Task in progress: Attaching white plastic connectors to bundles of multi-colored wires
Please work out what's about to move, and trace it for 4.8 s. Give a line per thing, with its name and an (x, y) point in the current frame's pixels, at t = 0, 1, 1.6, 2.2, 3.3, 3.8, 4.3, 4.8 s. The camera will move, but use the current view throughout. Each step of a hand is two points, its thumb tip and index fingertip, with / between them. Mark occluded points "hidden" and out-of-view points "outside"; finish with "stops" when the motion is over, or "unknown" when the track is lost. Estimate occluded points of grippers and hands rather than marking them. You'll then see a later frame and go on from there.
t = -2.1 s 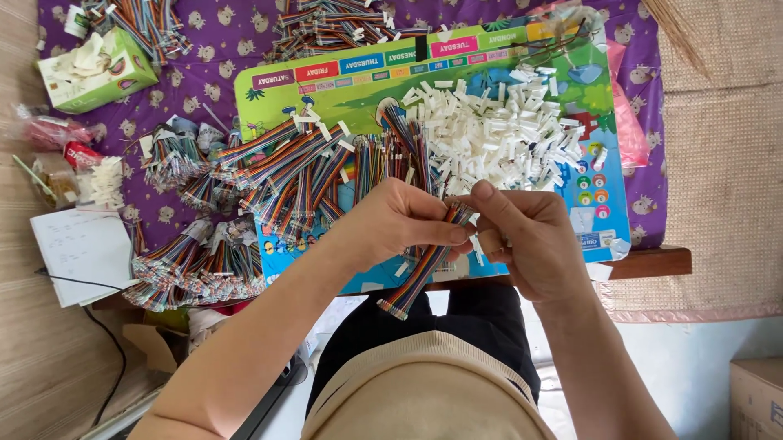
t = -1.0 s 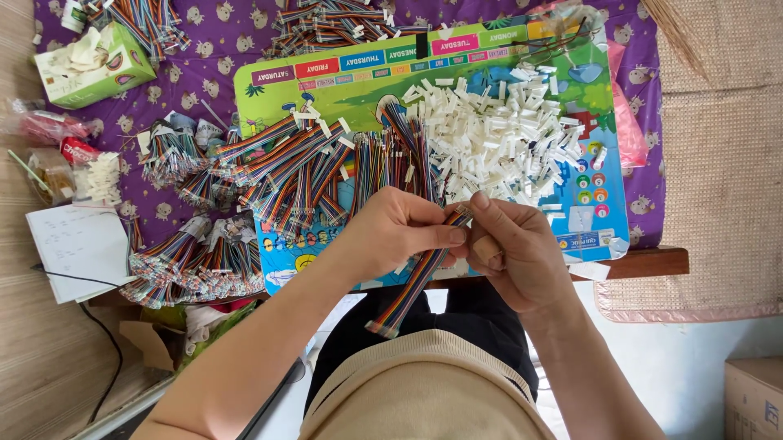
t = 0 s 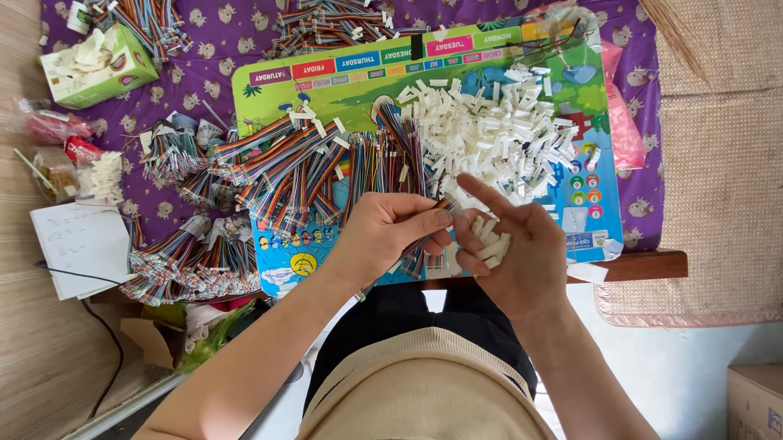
multi-colored ribbon wire: (401, 257) (385, 261) (377, 263) (374, 262) stops
white plastic connector: hidden (452, 240) (453, 251) stops
handful of white plastic connectors: (491, 242) (486, 270) (500, 276) (499, 280) stops
left hand: (447, 216)/(454, 219) (441, 252)/(446, 249) (437, 265)/(440, 268) stops
right hand: (503, 223)/(457, 179) (451, 245)/(437, 216) (464, 258)/(448, 237) stops

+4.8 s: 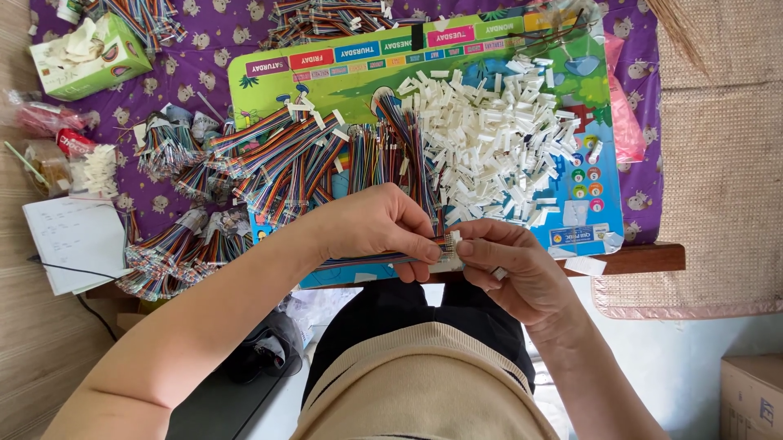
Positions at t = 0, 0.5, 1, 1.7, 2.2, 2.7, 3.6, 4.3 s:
multi-colored ribbon wire: (374, 258) (377, 258) (374, 259) (382, 272) (390, 275) (396, 270) (382, 272) (382, 267)
white plastic connector: (455, 246) (457, 249) (455, 252) (464, 255) stops
handful of white plastic connectors: (499, 273) (501, 277) (500, 278) (491, 283) (488, 288) (495, 288) (508, 289) (509, 291)
left hand: (437, 258)/(441, 257) (438, 264)/(442, 262) (437, 269)/(442, 265) (448, 259)/(449, 261) (454, 261)/(454, 259) (457, 252)/(460, 253) (444, 270)/(446, 273) (445, 266)/(448, 272)
right hand: (463, 252)/(452, 231) (464, 257)/(452, 238) (462, 258)/(449, 236) (466, 243)/(452, 239) (475, 241)/(459, 244) (467, 232)/(451, 231) (471, 263)/(456, 247) (469, 260)/(454, 244)

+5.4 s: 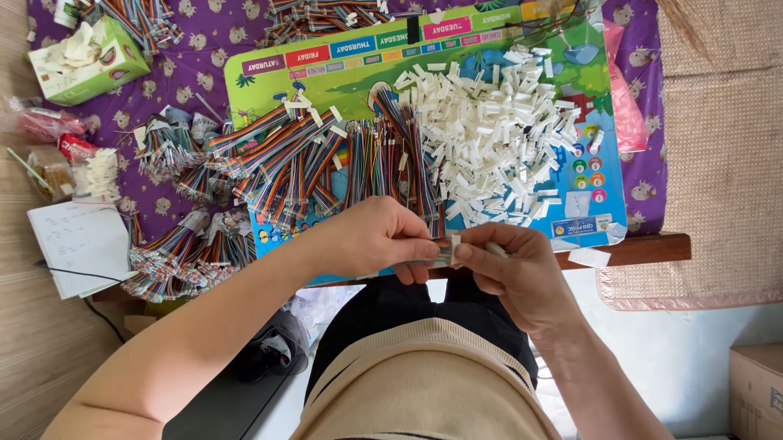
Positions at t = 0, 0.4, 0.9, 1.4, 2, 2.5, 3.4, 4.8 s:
multi-colored ribbon wire: (382, 257) (383, 253) (383, 240) (383, 239) (381, 216) (382, 237) (370, 235) (311, 163)
white plastic connector: (455, 249) (450, 247) (450, 235) (448, 238) (455, 229) (448, 237) (431, 225) (327, 114)
handful of white plastic connectors: (495, 251) (489, 249) (488, 243) (484, 244) (482, 243) (481, 242) (477, 235) (466, 247)
left hand: (437, 253)/(438, 271) (442, 250)/(440, 271) (432, 236)/(425, 256) (442, 242)/(425, 261) (438, 233)/(430, 230) (437, 237)/(429, 248) (416, 227)/(418, 237) (431, 185)/(440, 193)
right hand: (459, 253)/(456, 243) (449, 252)/(449, 243) (450, 237)/(450, 233) (447, 241)/(444, 235) (458, 234)/(451, 228) (451, 240)/(441, 233) (442, 231)/(435, 228) (431, 248)/(434, 256)

